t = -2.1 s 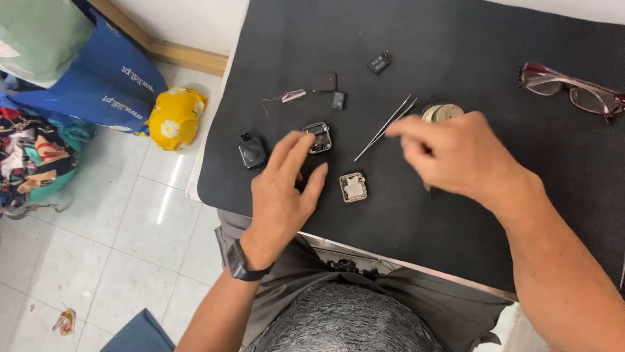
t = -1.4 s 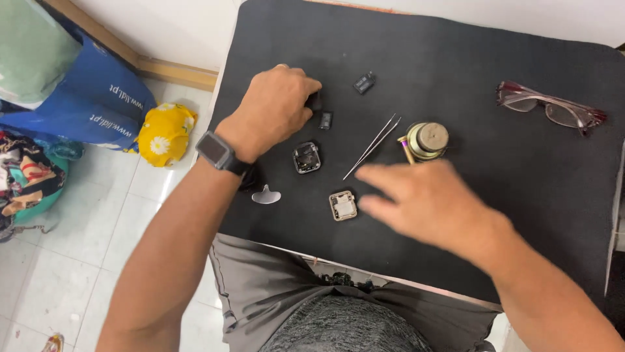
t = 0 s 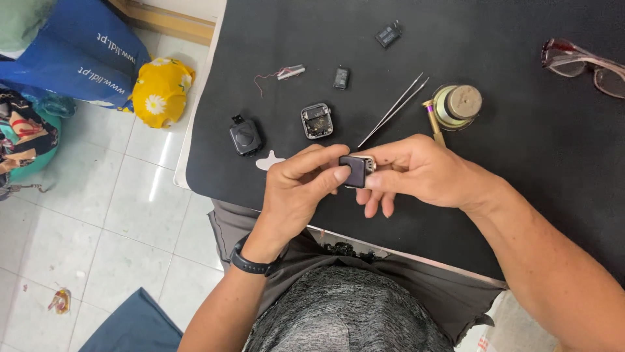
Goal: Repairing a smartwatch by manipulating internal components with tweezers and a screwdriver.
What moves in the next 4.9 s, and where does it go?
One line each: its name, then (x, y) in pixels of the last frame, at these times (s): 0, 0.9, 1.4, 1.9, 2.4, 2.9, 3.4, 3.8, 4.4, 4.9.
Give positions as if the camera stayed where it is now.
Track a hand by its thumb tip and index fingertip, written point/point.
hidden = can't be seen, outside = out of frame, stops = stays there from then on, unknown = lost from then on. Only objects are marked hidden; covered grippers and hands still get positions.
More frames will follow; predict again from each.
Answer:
gold smartwatch case: (366, 167) (356, 176) (352, 172) (352, 169) (352, 162) (346, 164) (347, 159) (351, 161) (348, 168) (347, 168)
left hand: (347, 171)/(346, 145) (343, 174)/(344, 151) (336, 171)/(337, 152) (334, 167)/(335, 149) (336, 166)/(336, 145) (336, 173)/(335, 148) (356, 176)/(329, 141) (353, 185)/(334, 146) (335, 177)/(344, 174) (350, 187)/(333, 153)
right hand: (369, 183)/(342, 166) (371, 175)/(335, 180) (368, 172)/(338, 168) (367, 169)/(337, 163) (361, 173)/(337, 157) (353, 179)/(342, 172) (363, 160)/(352, 160) (354, 174)/(347, 163) (350, 176)/(340, 165) (362, 172)/(342, 164)

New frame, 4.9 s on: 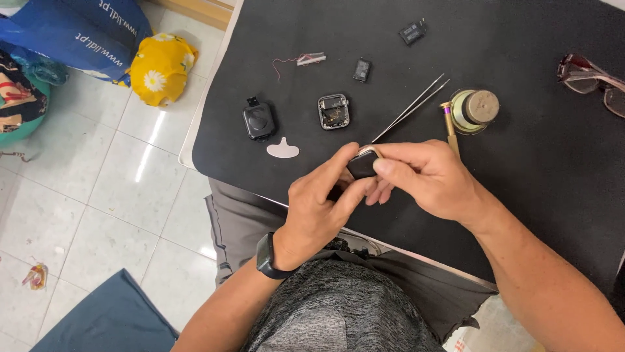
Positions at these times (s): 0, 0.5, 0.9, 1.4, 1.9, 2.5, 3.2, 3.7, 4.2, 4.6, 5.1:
black smartwatch screen: (363, 164) (363, 157) (371, 159) (364, 166) (367, 166) (374, 159) (376, 164) (367, 161) (354, 171) stops
left hand: (364, 180)/(351, 144) (360, 176)/(350, 143) (372, 181)/(356, 147) (379, 183)/(362, 143) (373, 181)/(357, 143) (380, 181)/(364, 145) (374, 182)/(367, 147) (368, 177)/(357, 143) (342, 168)/(342, 149) (344, 169)/(342, 144) (347, 168)/(347, 145)
right hand: (380, 165)/(358, 156) (379, 157)/(361, 145) (387, 149)/(370, 130) (377, 167)/(368, 142) (381, 170)/(366, 138) (367, 171)/(354, 145) (366, 179)/(365, 161) (371, 166)/(361, 153) (367, 168)/(357, 154) (367, 167)/(353, 147) (364, 172)/(351, 150)

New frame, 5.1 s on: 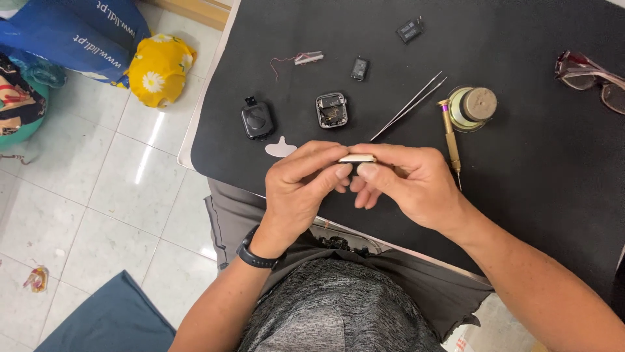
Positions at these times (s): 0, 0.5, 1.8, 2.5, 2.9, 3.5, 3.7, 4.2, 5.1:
gold smartwatch case: (357, 158) (356, 158) (364, 157) (369, 176) (360, 174) (365, 160) (368, 155) (361, 153) (364, 142)
black smartwatch screen: (356, 167) (355, 167) (362, 159) (368, 177) (360, 176) (365, 162) (373, 158) (361, 154) (362, 146)
left hand: (346, 167)/(346, 145) (344, 167)/(344, 143) (363, 176)/(348, 141) (374, 199)/(363, 147) (368, 196)/(351, 153) (376, 178)/(353, 140) (373, 180)/(352, 145) (369, 165)/(351, 137) (369, 160)/(348, 131)
right hand: (363, 172)/(349, 150) (368, 162)/(348, 149) (365, 167)/(352, 147) (371, 174)/(367, 186) (373, 168)/(348, 174) (380, 154)/(353, 142) (370, 173)/(353, 137) (376, 142)/(354, 133) (378, 137)/(357, 129)

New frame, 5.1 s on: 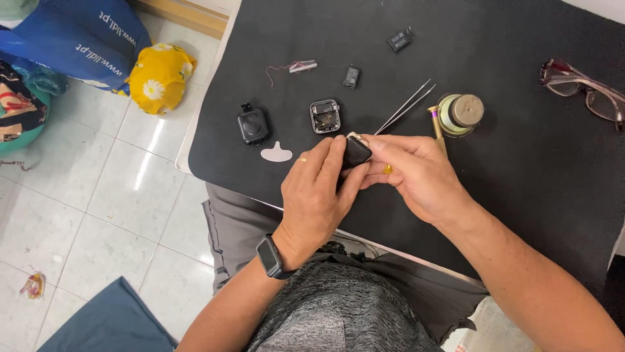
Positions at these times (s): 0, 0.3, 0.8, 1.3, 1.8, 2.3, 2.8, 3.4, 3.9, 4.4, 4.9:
gold smartwatch case: (357, 148) (355, 149) (355, 153) (348, 167) (355, 160) (364, 165) (360, 165) (362, 161) (368, 161) (360, 158) (355, 185)
black smartwatch screen: (355, 152) (354, 155) (355, 157) (353, 175) (359, 171) (365, 165) (361, 164) (361, 165) (370, 165) (368, 164) (374, 162)
left hand: (362, 165)/(342, 137) (361, 167)/(342, 139) (346, 167)/(340, 142) (343, 173)/(350, 165) (343, 163)/(356, 164) (365, 175)/(358, 142) (372, 182)/(355, 141) (353, 174)/(360, 145) (357, 178)/(365, 152) (354, 168)/(358, 145) (357, 164)/(356, 143)
right hand: (371, 143)/(350, 135) (370, 153)/(354, 141) (359, 162)/(349, 144) (358, 169)/(348, 157) (365, 161)/(354, 161) (371, 146)/(349, 141) (367, 147)/(342, 138) (368, 157)/(348, 143) (382, 163)/(354, 142) (378, 161)/(360, 121) (373, 162)/(366, 118)

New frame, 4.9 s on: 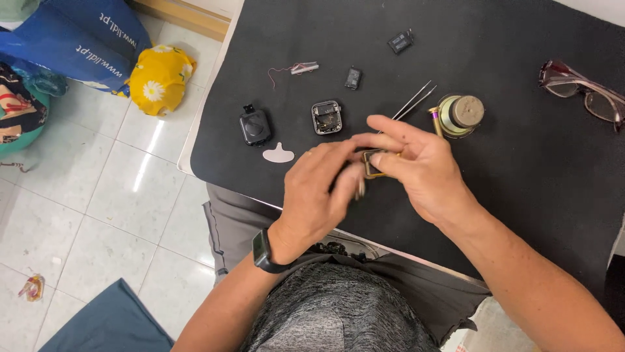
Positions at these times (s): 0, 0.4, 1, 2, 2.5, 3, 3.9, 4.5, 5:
gold smartwatch case: (359, 186) (372, 175) (391, 160) (383, 168) (382, 171) (385, 173) (381, 171) stops
black smartwatch screen: (377, 163) (397, 141) (392, 58) stops
gold precision screwdriver: (436, 123) (436, 123) (436, 123) (440, 148) (434, 157) (451, 124) (413, 164) (410, 163) (407, 162)
left hand: (362, 165)/(361, 144) (387, 176)/(354, 191) (406, 174)/(373, 180) (381, 186)/(374, 145) (386, 183)/(373, 159) (382, 186)/(376, 163) (385, 185)/(370, 159) stops
right hand: (377, 162)/(369, 119) (393, 135)/(400, 94) (412, 49)/(413, 13) (435, 159)/(448, 161) (439, 154)/(445, 164) (443, 137)/(473, 64) (408, 149)/(417, 144) (398, 151)/(403, 141) (402, 146)/(409, 142)

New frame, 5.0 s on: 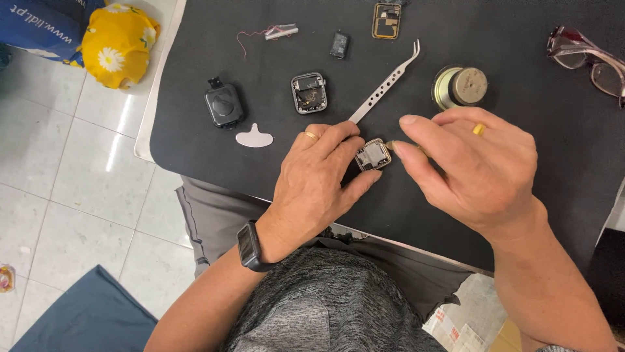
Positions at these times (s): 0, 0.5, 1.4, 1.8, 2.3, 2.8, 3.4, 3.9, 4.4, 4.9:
gold precision screwdriver: (405, 148) (411, 147) hidden hidden (403, 121) hidden hidden hidden hidden hidden
left hand: (377, 171)/(361, 143) (378, 170)/(361, 144) (378, 169)/(359, 144) (380, 169)/(360, 144) (379, 169)/(360, 144) (383, 169)/(365, 145) (386, 168)/(364, 144) (381, 167)/(363, 143) (375, 159)/(359, 160) (377, 166)/(352, 170)
right hand: (401, 129)/(409, 126) (398, 129)/(403, 123) (380, 112)/(379, 113) (397, 115)/(366, 107) (387, 111)/(378, 92) (378, 116)/(381, 98) (395, 120)/(371, 102) (387, 110)/(383, 93) (386, 126)/(374, 120) (357, 150)/(365, 133)

